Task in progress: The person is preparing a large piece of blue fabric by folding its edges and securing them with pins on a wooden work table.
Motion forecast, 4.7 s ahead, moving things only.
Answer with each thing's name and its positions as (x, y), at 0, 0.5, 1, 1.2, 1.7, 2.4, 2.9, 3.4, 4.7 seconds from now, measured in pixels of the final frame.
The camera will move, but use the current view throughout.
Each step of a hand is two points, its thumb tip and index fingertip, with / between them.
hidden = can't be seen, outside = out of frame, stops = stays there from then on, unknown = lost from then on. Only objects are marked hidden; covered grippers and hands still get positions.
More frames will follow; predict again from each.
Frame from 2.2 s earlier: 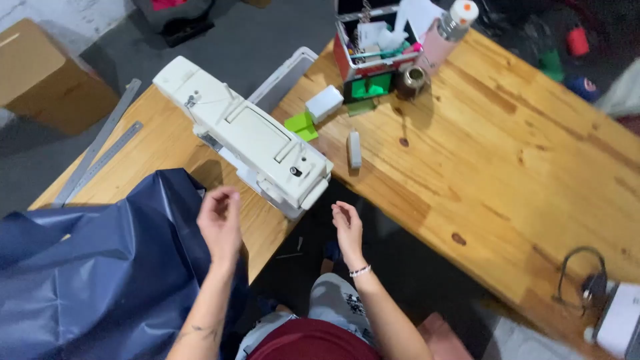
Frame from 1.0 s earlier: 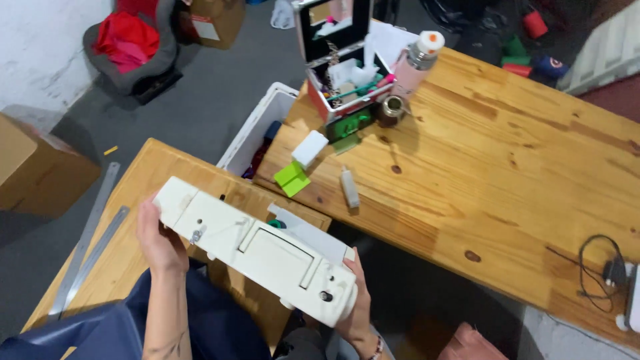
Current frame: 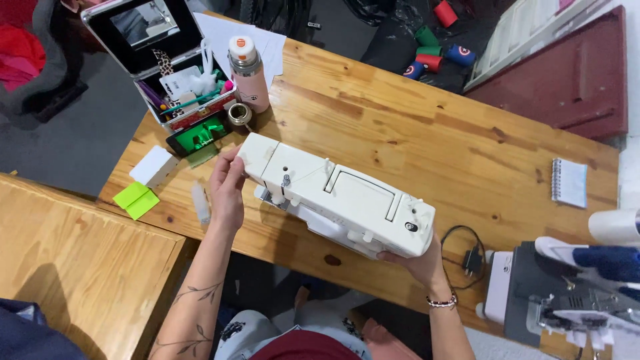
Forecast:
white sewing machine: (337, 197) (356, 189) (322, 193) stops
thin metal tweezers: (208, 278) (208, 278) (208, 278) (208, 278) (208, 278) (223, 283) (226, 257) (253, 196) (253, 196)
left hand: (239, 160)/(244, 149) (258, 164)/(257, 149) (171, 316)/(153, 294) (159, 323)/(153, 298) (168, 311)/(153, 302) (91, 340)/(95, 326) (154, 322)/(154, 309) (179, 349)/(162, 327) (272, 324)/(279, 306)
right hand: (376, 256)/(409, 217) (397, 234)/(412, 206) (288, 302)/(289, 299) (242, 316)/(238, 310) (226, 296)/(223, 284) (230, 290)/(233, 284) (226, 276)/(224, 275) (221, 243)/(220, 234) (324, 291)/(321, 310)

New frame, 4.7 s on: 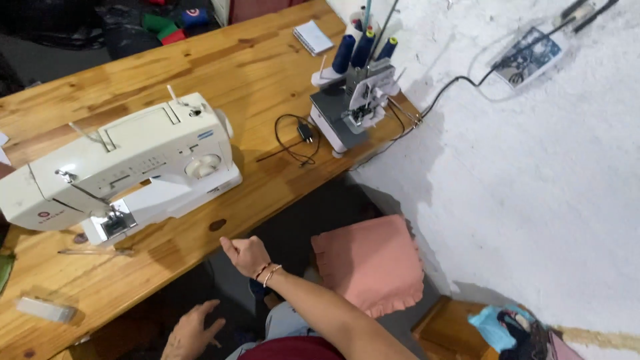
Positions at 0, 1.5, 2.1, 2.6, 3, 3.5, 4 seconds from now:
translucent pin case: (45, 309) (51, 305) (44, 321) (43, 326) (39, 333) (28, 334) (24, 347)
translucent pin case lid: hidden hidden outside (14, 270) stops
left hand: (223, 315)/(219, 298) (47, 326)/(26, 310) (25, 351)/outside outside outside outside outside
right hand: (221, 239)/(240, 256) (7, 337)/outside (1, 283)/outside (40, 317)/(39, 307) (28, 326)/(31, 313) outside (8, 310)/outside

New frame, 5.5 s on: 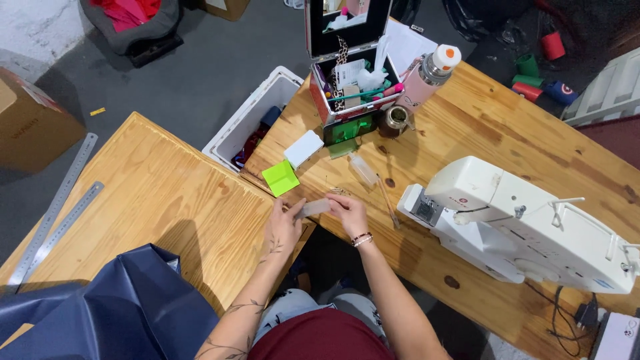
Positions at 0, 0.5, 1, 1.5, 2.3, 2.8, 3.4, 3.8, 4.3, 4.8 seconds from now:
translucent pin case: (315, 207) (314, 208) (311, 210) (302, 211) (300, 209) (306, 205) (325, 208) (327, 220) (379, 159) (379, 163)
translucent pin case lid: (364, 169) (364, 169) (364, 169) (364, 169) (364, 169) (363, 160) (346, 190) hidden hidden hidden
left hand: (299, 219)/(305, 201) (300, 220)/(306, 202) (304, 220)/(304, 201) (298, 222)/(296, 203) (299, 221)/(296, 202) (307, 218)/(298, 200) (318, 225)/(312, 201) (326, 234)/(314, 205) (307, 225)/(297, 201) (277, 273)/(273, 260)
right hand: (328, 201)/(327, 191) (325, 201)/(326, 192) (328, 196)/(325, 194) (342, 180)/(341, 177) (344, 184)/(345, 182) (353, 172)/(359, 166) (336, 211)/(340, 189) (320, 231)/(320, 207) (370, 167)/(380, 163) (372, 171)/(394, 157)

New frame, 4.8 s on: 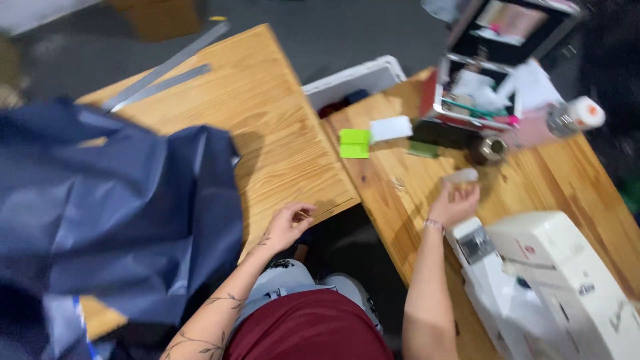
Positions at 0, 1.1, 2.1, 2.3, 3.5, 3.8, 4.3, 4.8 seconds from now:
large navy fabric with dog-print panel: (110, 225) (1, 296) outside outside (1, 293) outside (5, 296) (11, 298)
left hand: (312, 220)/(315, 207) (190, 329)/(172, 321) outside outside outside (169, 358)/(131, 340) (145, 293)/(97, 282) (90, 348)/(87, 333)
right hand: (441, 186)/(469, 185) (171, 346)/(161, 353) (153, 359)/(143, 358) outside (112, 235)/(104, 236) (62, 263)/(58, 260) (247, 136)/(230, 142) (279, 108)/(264, 108)

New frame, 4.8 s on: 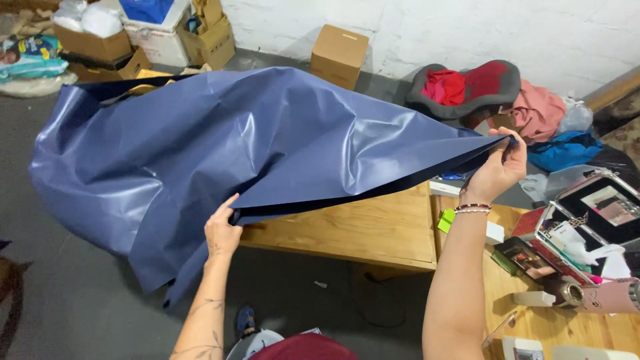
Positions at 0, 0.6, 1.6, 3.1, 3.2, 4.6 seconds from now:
large navy fabric with dog-print panel: (240, 160) (219, 160) (62, 336) outside outside (221, 175)
left hand: (233, 224)/(240, 213) (222, 235)/(221, 223) outside unknown
right hand: (509, 136)/(501, 132) (490, 183)/(481, 180) outside (81, 349)/(85, 343) (92, 344)/(101, 335) (463, 160)/(462, 182)

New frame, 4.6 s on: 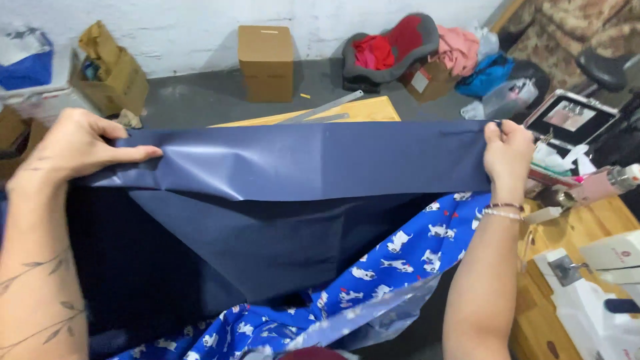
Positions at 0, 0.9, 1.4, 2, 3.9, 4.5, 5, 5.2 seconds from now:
large navy fabric with dog-print panel: (280, 235) (282, 193) (282, 203) (282, 203) (280, 202) (300, 219) (301, 204) (302, 199)
left hand: (157, 151)/(100, 149) (239, 149)/(224, 151) (127, 260)/(106, 254) (126, 301)/(94, 303) (156, 172)/(137, 165) (249, 206)/(225, 190) (361, 169)/(355, 152) (377, 180)/(371, 161)
right hand: (491, 125)/(502, 146) (381, 136)/(385, 139) (415, 189)/(414, 195) (415, 221)/(415, 226) (444, 189)/(444, 203) (440, 165)/(442, 160) (400, 142)/(402, 150) (407, 142)/(411, 146)

